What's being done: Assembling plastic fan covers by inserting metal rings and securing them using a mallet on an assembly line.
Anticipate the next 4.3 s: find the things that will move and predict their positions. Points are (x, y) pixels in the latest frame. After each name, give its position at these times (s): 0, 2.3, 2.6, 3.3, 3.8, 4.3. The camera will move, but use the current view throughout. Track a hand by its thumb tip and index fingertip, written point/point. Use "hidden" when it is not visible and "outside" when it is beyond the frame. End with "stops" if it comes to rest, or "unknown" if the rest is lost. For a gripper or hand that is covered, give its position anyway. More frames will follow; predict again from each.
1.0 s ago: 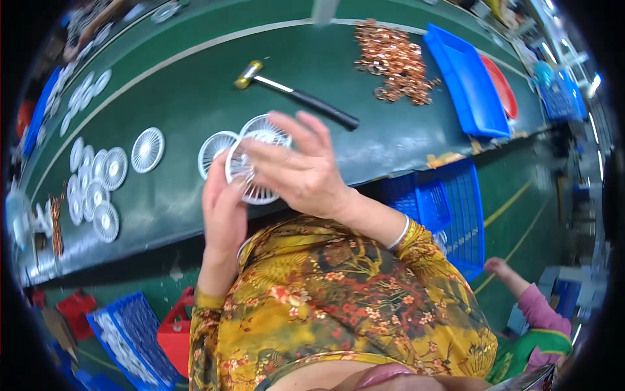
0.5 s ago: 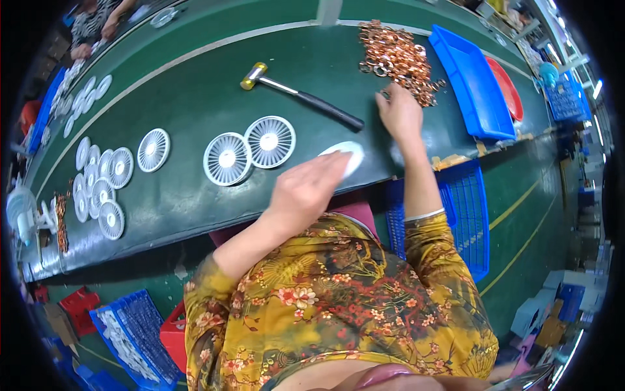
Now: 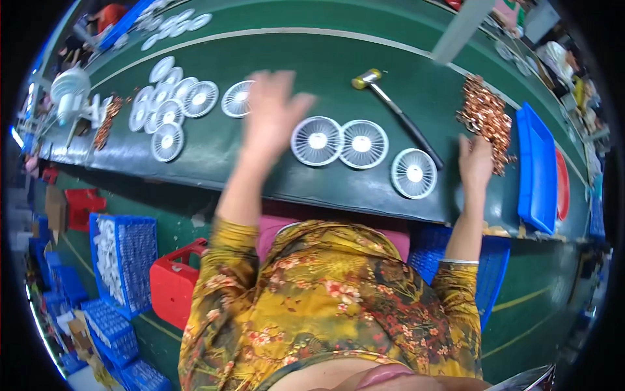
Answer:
white plastic fan cover: (240, 99) (279, 119) (286, 121) stops
white plastic fan cover: (167, 142) (167, 142) (167, 142) (311, 138) (347, 148) (339, 163)
copper-colored metal ring: hidden hidden hidden (391, 152) (352, 150) hidden
left hand: (311, 104)/(296, 83) (276, 135)/(272, 114) (248, 118)/(217, 104) (277, 129)/(290, 123) (331, 149)/(332, 137) (337, 159)/(336, 137)
right hand: (465, 140)/(471, 145) (462, 122)/(469, 123) (485, 142)/(491, 146) (389, 162)/(395, 161) (351, 163)/(355, 157) (347, 180)/(349, 158)

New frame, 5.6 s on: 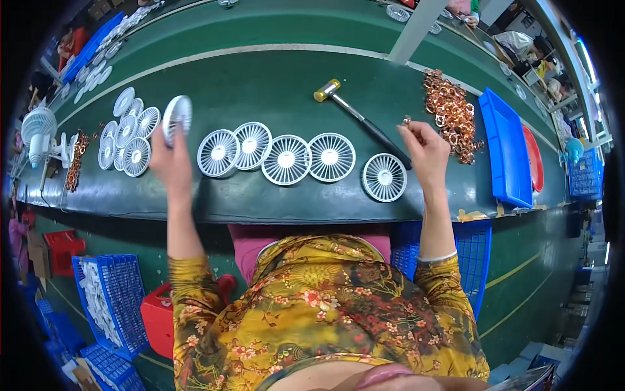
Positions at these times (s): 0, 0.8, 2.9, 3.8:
white plastic fan cover: (177, 120) (325, 149) (205, 118) (205, 118)
left hand: (178, 128)/(172, 123) (311, 164)/(305, 143) (133, 169)/(126, 169) (123, 184)/(115, 182)
right hand: (402, 131)/(405, 127) (331, 162)/(334, 163) (523, 152)/(523, 154) (506, 134)/(492, 126)

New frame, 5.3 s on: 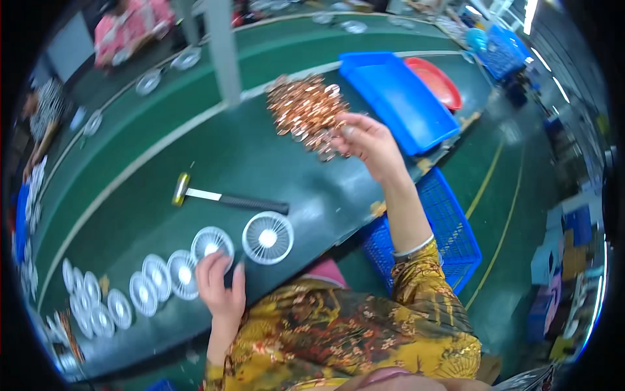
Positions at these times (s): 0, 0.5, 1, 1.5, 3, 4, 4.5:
white plastic fan cover: (268, 238) (268, 238) (268, 238) (268, 238) (266, 242) (267, 260) (267, 260)
white plastic fan cover: (212, 248) (212, 248) (212, 248) (212, 248) (212, 248) (214, 284) (215, 285)
white plastic fan cover: (184, 274) (184, 274) (184, 274) (184, 274) (184, 274) (184, 274) (195, 316)
yellow-headed mallet with black grip: (228, 199) (228, 199) (228, 199) (228, 199) (289, 193) (312, 226) (292, 289)
left hand: (240, 273)/(229, 265) (243, 294)/(221, 275) (230, 304)/(208, 285) (260, 306)/(241, 288) (297, 233)/(253, 197) (245, 269)/(195, 218) (227, 306)/(179, 261)
right hand: (349, 132)/(341, 123) (437, 94)/(435, 94) (431, 94)/(430, 96) (383, 132)/(374, 128) (329, 196)/(317, 184) (349, 242)/(330, 217) (332, 281)/(313, 267)

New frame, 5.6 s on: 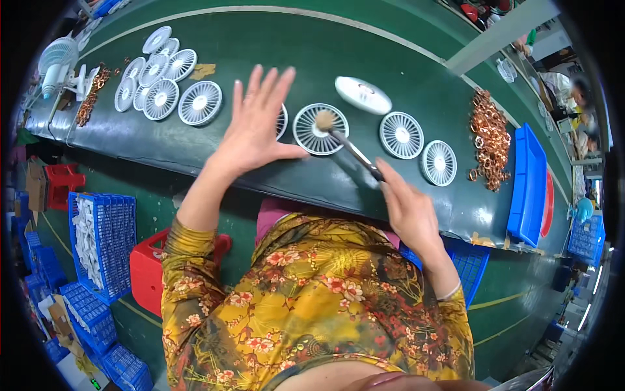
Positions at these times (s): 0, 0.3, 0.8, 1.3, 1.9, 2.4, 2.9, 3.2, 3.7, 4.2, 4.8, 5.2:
white plastic fan cover: (320, 129) (336, 108) (353, 79) (353, 79) (353, 79) hidden hidden hidden hidden hidden hidden hidden
white plastic fan cover: (272, 122) (278, 123) (314, 80) (314, 80) (314, 80) hidden hidden hidden hidden hidden hidden hidden
white plastic fan cover: (200, 103) (200, 103) (200, 103) (238, 119) (266, 113) hidden hidden hidden hidden hidden hidden hidden
white plastic fan cover: (160, 99) (160, 99) (160, 99) (160, 99) (160, 99) (160, 99) (160, 99) (171, 132) (183, 132) stops
white plastic fan cover: (180, 65) (180, 65) (180, 65) (180, 65) (180, 65) (180, 65) (180, 65) (221, 111) (231, 113) stops
white plastic fan cover: (125, 94) (125, 94) (125, 94) (125, 94) (125, 94) (125, 94) (125, 94) (125, 94) (117, 100) (130, 123) (305, 121) (354, 140)
white plastic fan cover: (153, 69) (153, 69) (153, 69) (153, 69) (153, 69) (153, 69) (153, 69) (185, 91) (193, 92) stops
white plastic fan cover: (142, 97) (142, 97) (142, 97) (142, 97) (142, 97) (142, 97) (142, 97) (148, 92) (158, 97) stops
white plastic fan cover: (134, 69) (134, 69) (134, 69) (134, 69) (134, 69) (134, 69) (156, 59) (172, 53) (189, 55) stops
white plastic fan cover: (168, 48) (168, 48) (168, 48) (168, 48) (168, 48) (168, 48) (168, 48) (219, 68) (225, 70) stops
white plastic fan cover: (156, 39) (156, 39) (156, 39) (156, 39) (156, 39) (156, 39) (152, 42) (226, 41) (235, 42) stops
white plastic fan cover: hidden hidden hidden hidden hidden hidden hidden (237, 26) (254, 34) stops
yellow-headed mallet with black grip: (361, 159) (356, 181) (280, 193) (238, 149) (438, 146) (339, 1) (347, 53) (391, 128) (419, 139) stops
copper-colored metal ring: hidden hidden hidden hidden hidden hidden hidden hidden hidden (456, 115) (401, 145) (370, 152)
left hand: (300, 142)/(288, 64) (284, 148)/(268, 81) (271, 134)/(229, 70) (265, 135)/(215, 84) (274, 123)/(268, 102) (337, 34)/(322, 8) (170, 44)/(156, 40) (241, 56)/(239, 35) (123, 95)/(113, 90) (112, 127)/(106, 128) (307, 127)/(303, 121) (326, 126)/(338, 117)
right hand: (387, 185)/(383, 157) (392, 193)/(387, 170) (376, 191)/(367, 164) (370, 159)/(360, 126) (437, 179)/(449, 181) (356, 38)/(365, 32) (385, 89)/(397, 87) (418, 160)/(429, 163) (437, 135)/(443, 137) (453, 117)/(454, 120) (395, 156)/(401, 149) (360, 165)/(371, 162)

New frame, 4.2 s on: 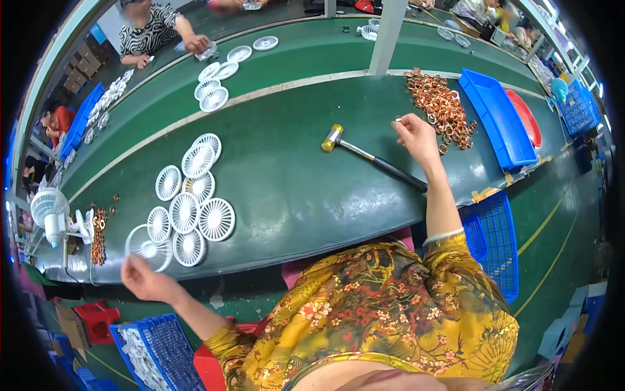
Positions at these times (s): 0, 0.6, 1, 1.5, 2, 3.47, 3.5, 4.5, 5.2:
white plastic fan cover: (148, 248) (268, 205) (298, 205) (309, 194) (312, 211) (325, 219) (325, 218) (326, 214) (326, 212)
copper-colored metal ring: (398, 120) (348, 183) (317, 205) (320, 192) (319, 215) (332, 219) (332, 219) (342, 214) (335, 211)
left hand: (136, 254)/(131, 255) (274, 207)/(272, 203) (277, 203)/(288, 190) (317, 209)/(298, 189) (317, 219)/(301, 199) (312, 211)/(320, 204) (312, 210)/(319, 204) (320, 219)/(317, 204) (326, 221)/(314, 199)
right hand: (396, 124)/(401, 125) (348, 195)/(349, 186) (316, 219)/(321, 212) (318, 201)/(320, 186) (361, 187)/(355, 170) (340, 227)/(341, 220) (340, 227)/(341, 221) (339, 224)/(346, 220) (338, 221)/(339, 217)

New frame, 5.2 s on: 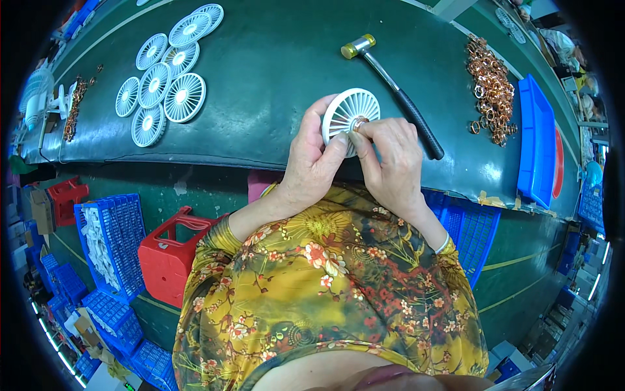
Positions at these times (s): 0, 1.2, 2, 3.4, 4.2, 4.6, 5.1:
white plastic fan cover: (147, 124) (147, 124) (147, 124) (147, 124) (174, 93) (335, 101) (345, 105)
white plastic fan cover: (184, 97) (184, 97) (245, 105) (285, 79) (306, 71) stops
white plastic fan cover: (352, 121) (342, 107) stops
copper-colored metal ring: hidden (468, 131) (385, 110) hidden hidden hidden hidden
copper-colored metal ring: hidden hidden hidden hidden (431, 91) (355, 114) (346, 111)
left hand: (343, 133)/(336, 100) (328, 120)/(313, 79) (255, 101)/(229, 92) (278, 105)/(268, 77) (181, 100)/(171, 93) (306, 90)/(320, 80) (327, 102)/(323, 76)
right hand: (357, 138)/(362, 134) (466, 132)/(469, 133) (380, 124)/(389, 117) (465, 106)/(474, 109) (428, 101)/(434, 96) (355, 125)/(363, 119) (348, 121)/(356, 102)

